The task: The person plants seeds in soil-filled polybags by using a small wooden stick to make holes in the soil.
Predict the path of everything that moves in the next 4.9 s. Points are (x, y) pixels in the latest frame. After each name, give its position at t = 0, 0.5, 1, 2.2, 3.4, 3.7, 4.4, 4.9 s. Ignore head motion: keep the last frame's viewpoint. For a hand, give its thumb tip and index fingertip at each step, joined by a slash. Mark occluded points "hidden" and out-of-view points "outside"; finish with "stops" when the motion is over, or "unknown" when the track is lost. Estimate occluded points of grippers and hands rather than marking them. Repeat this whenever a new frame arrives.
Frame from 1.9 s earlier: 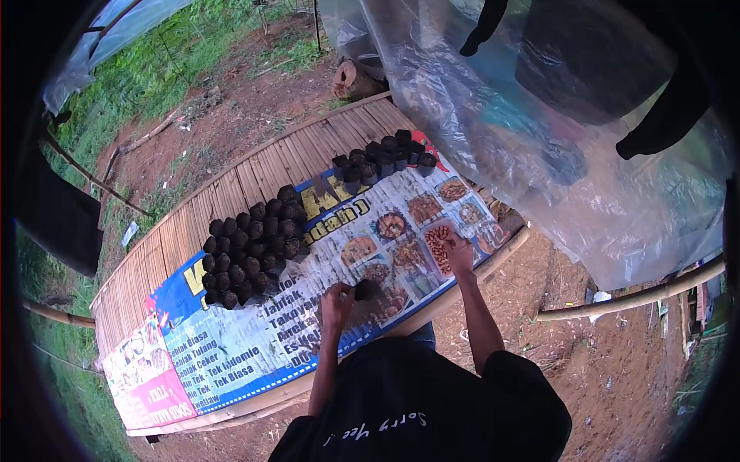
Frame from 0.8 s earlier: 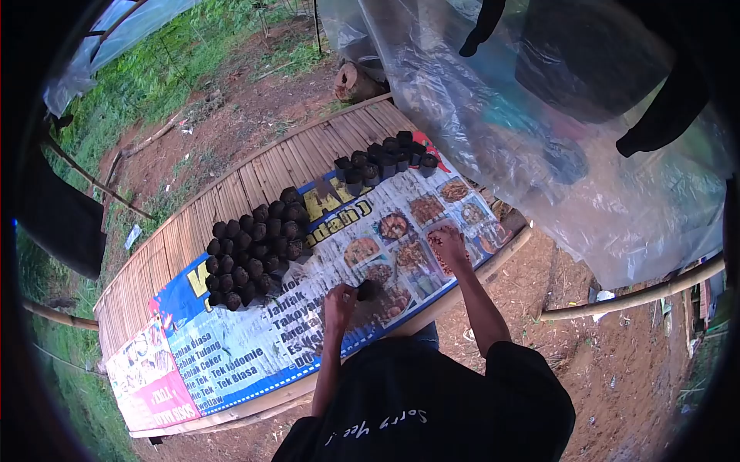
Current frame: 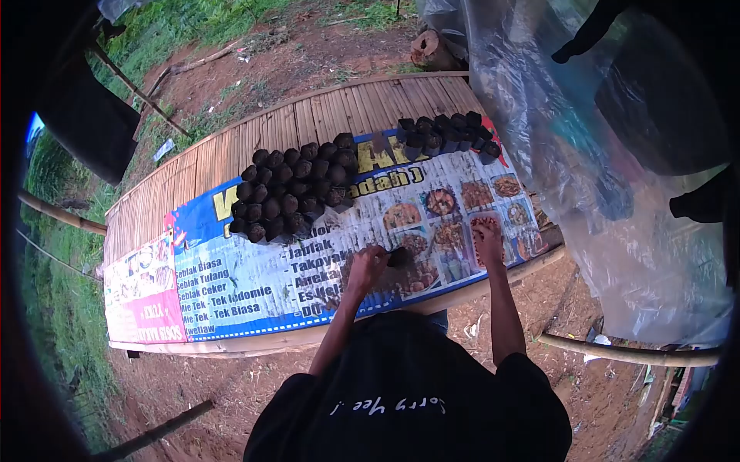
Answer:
right hand: (474, 234)/(473, 228) (475, 234)/(480, 231) (409, 258)/(411, 252) (401, 259)/(401, 258) (401, 258)/(403, 245) stops

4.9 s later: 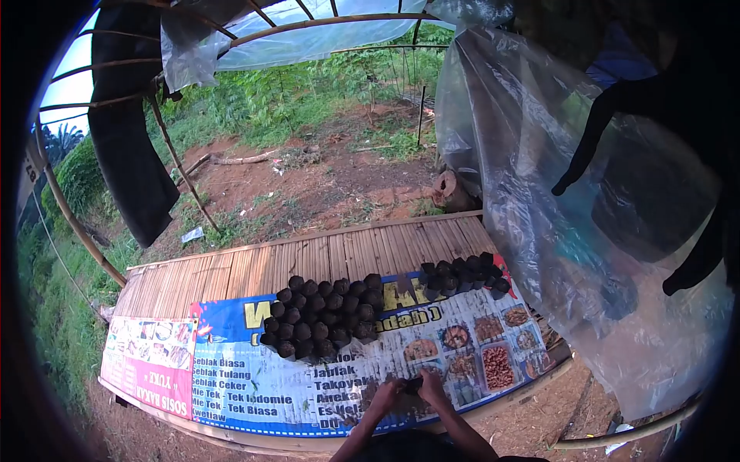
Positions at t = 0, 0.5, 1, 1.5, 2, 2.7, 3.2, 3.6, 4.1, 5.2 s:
left hand: (401, 391)/(407, 382) (402, 390)/(404, 381) (411, 387)/(400, 384) (402, 387)/(399, 385) (402, 388)/(397, 387) (394, 393)/(391, 384) stops
right hand: (419, 387)/(419, 377) (421, 388)/(419, 374) (423, 389)/(431, 386) (422, 385)/(427, 387) (418, 388)/(422, 388) (410, 390)/(416, 391) (402, 403)/(412, 405) (414, 384)/(419, 386) stops

